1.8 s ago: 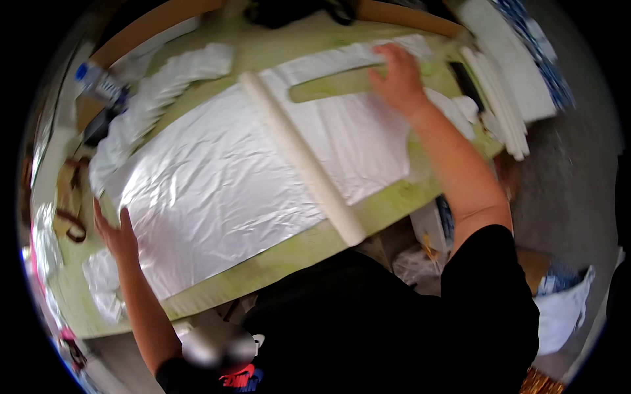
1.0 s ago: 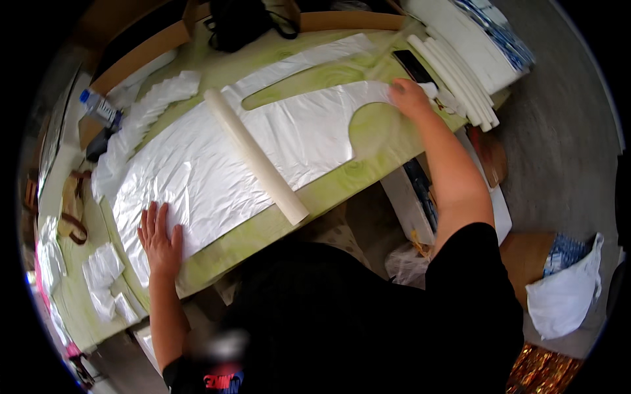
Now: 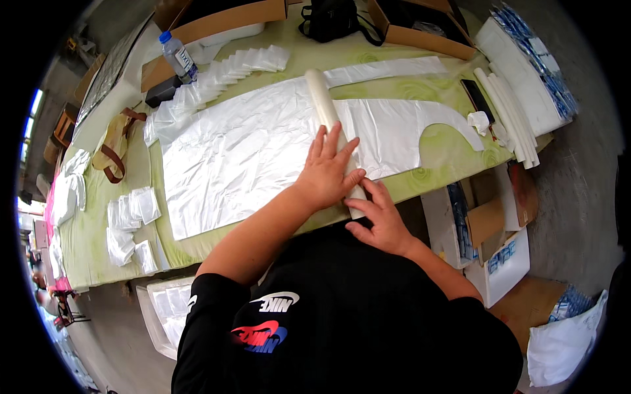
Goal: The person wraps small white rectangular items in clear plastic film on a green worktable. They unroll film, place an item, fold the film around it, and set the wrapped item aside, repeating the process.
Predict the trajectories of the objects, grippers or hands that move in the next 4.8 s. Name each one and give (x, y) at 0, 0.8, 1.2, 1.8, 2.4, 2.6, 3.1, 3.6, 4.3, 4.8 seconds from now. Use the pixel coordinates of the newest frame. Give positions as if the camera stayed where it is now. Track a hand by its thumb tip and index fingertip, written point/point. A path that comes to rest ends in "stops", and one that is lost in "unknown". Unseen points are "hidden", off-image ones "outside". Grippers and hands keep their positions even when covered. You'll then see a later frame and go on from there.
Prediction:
white foam tube: (335, 141) (343, 144) (343, 144) (343, 144) (343, 144) (343, 144) (343, 144) (340, 146) (278, 158) (271, 161)
thin white plastic apron: (286, 138) (315, 150) (313, 149) (307, 139) (294, 143) (267, 154) (269, 148) (268, 144) (250, 153) (248, 155)
left hand: (359, 173)/(355, 139) (393, 164)/(387, 152) (389, 149)/(384, 147) (413, 132)/(405, 112) (259, 96)/(261, 93) (222, 147)/(221, 150) (330, 156)/(326, 123) (337, 140)/(353, 115) (287, 176)/(275, 146) (275, 183)/(277, 159)
right hand: (351, 226)/(349, 202) (421, 167)/(427, 156) (413, 172)/(418, 160) (426, 117)/(435, 92) (424, 111)/(428, 99) (423, 112)/(425, 102) (420, 115)/(421, 105) (343, 169)/(338, 148) (321, 128)/(318, 104) (295, 137)/(285, 120)

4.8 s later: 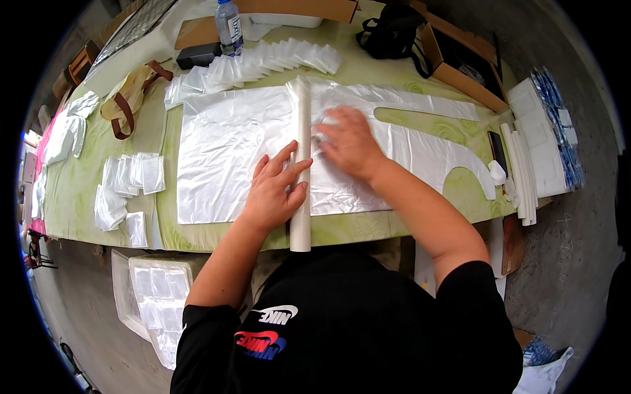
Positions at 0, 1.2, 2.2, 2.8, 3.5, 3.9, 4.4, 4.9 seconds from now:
white foam tube: (302, 163) (299, 160) (293, 163) (234, 162) (178, 157) (282, 156) (319, 176) (388, 183)
thin white plastic apron: (271, 148) (269, 149) (273, 153) (230, 159) (180, 149) (281, 142) (290, 127) (267, 125)
left hand: (300, 186)/(308, 163) (291, 174)/(289, 153) (271, 172)/(264, 157) (241, 175)/(236, 156) (188, 160)/(168, 139) (268, 135)/(289, 125) (291, 104)/(263, 82) (259, 108)/(256, 98)
right hand: (327, 144)/(322, 124) (307, 162)/(300, 126) (302, 195)/(288, 165) (330, 222)/(320, 215) (333, 214)/(328, 204) (301, 243)/(293, 200) (358, 258)/(350, 227) (422, 265)/(415, 239)

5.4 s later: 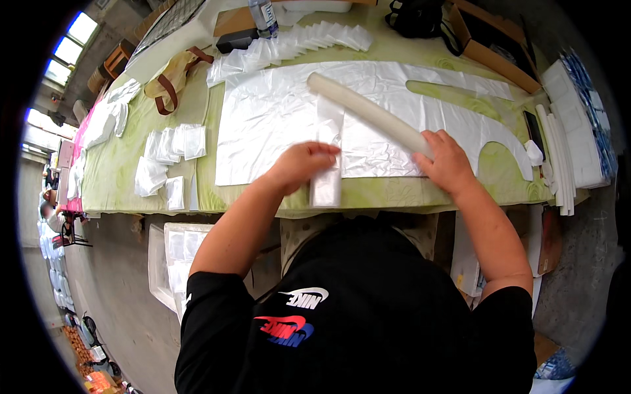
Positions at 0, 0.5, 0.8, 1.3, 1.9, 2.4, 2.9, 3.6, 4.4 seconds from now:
white foam tube: (383, 120) (402, 105) stops
thin white plastic apron: (327, 148) (343, 144) (346, 154) (347, 159) (348, 161) (344, 143) (350, 188) (354, 154) (340, 155)
left hand: (332, 162)/(337, 154) (335, 147)/(339, 121) (360, 152)/(352, 117) (352, 126)/(349, 95) (337, 168)/(345, 156) (337, 158)/(326, 123) (341, 194)/(356, 165) (338, 169)/(333, 155) (348, 188)/(337, 150)
right hand: (420, 157)/(425, 135) (388, 188)/(378, 153) (367, 208)/(351, 188) (364, 213)/(352, 199) (360, 189)/(355, 161) (352, 141)/(356, 136) (363, 202)/(360, 183) (366, 164)/(375, 165) (353, 158)/(347, 132)

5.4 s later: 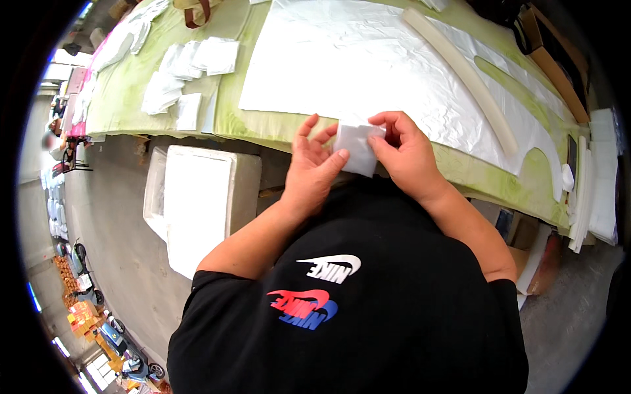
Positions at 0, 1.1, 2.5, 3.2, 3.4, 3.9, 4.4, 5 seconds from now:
white foam tube: (469, 75) (469, 75) (469, 75) (471, 100) stops
thin white plastic apron: (359, 148) (357, 146) (191, 108) stops
thin white plastic apron: (399, 74) (399, 74) (399, 74) (399, 74) (399, 74) (408, 87) (404, 87) (399, 85)
left hand: (344, 151)/(321, 118) (346, 155)/(335, 114) (194, 109)/(195, 96) (220, 88)/(211, 65) (319, 93)/(327, 60) (492, 151)/(496, 138) (490, 141)/(488, 134) (495, 135)/(487, 131)
right hand: (369, 139)/(369, 124) (375, 131)/(378, 115) (451, 124)/(456, 110) (449, 169)/(473, 144) (470, 157)/(490, 141) (495, 179)/(501, 169) (486, 171)/(494, 158) (486, 176)/(491, 169)

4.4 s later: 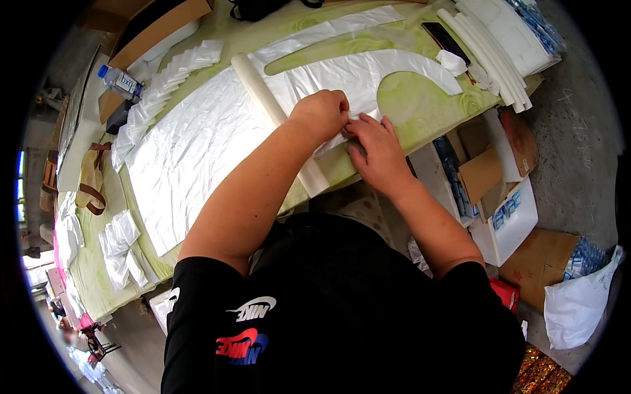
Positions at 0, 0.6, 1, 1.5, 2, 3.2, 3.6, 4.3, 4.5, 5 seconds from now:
white foam tube: (278, 120) (278, 120) (278, 120) (278, 120) (278, 120) (278, 120) (264, 129) (224, 151) (217, 152) (216, 152)
thin white plastic apron: (259, 133) (259, 132) (256, 133) (254, 132) (252, 132) (229, 147) (230, 141) (225, 151) (217, 155) (218, 156)
left hand: (343, 116)/(340, 110) (345, 106)/(338, 107) (345, 109)/(341, 108) (336, 96)/(335, 99) (333, 92)/(332, 95) (173, 159)/(162, 146) (265, 153)/(252, 123) (254, 164)/(252, 143) (244, 172)/(243, 150) (240, 170)/(240, 152)
right hand: (355, 147)/(350, 131) (360, 151)/(357, 142) (362, 149)/(358, 140) (356, 103)/(354, 88) (371, 61)/(387, 39) (371, 64)/(369, 56) (314, 127)/(304, 117) (275, 141)/(258, 122) (247, 125)/(240, 102) (383, 30)/(396, 14)

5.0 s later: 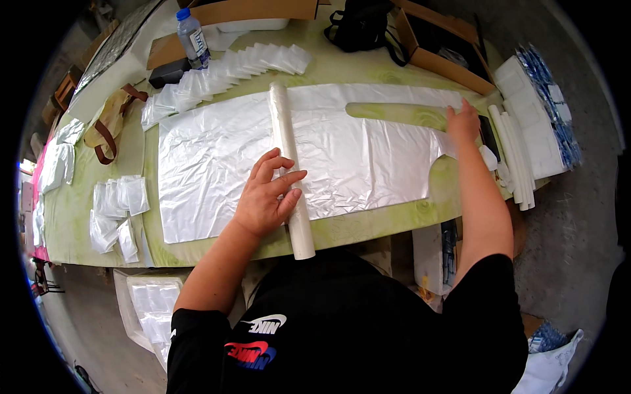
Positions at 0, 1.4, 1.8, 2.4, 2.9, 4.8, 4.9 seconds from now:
white foam tube: (291, 169) (224, 185) (187, 185) (161, 174) (265, 175) (348, 139) (348, 139)
thin white plastic apron: (251, 160) (213, 171) (187, 170) (163, 163) (260, 154) (290, 212) (290, 212)
left hand: (294, 192)/(301, 174) (244, 193)/(247, 172) (205, 194)/(197, 165) (173, 169)/(153, 145) (267, 145)/(241, 118) (270, 231)/(292, 198) (269, 233)/(293, 198)
right hand: (443, 108)/(458, 98) (237, 245)/(228, 235) (279, 248)/(271, 244) (293, 244)/(288, 237) (279, 240)/(280, 199) (324, 245)/(298, 232) (321, 248)/(295, 236)

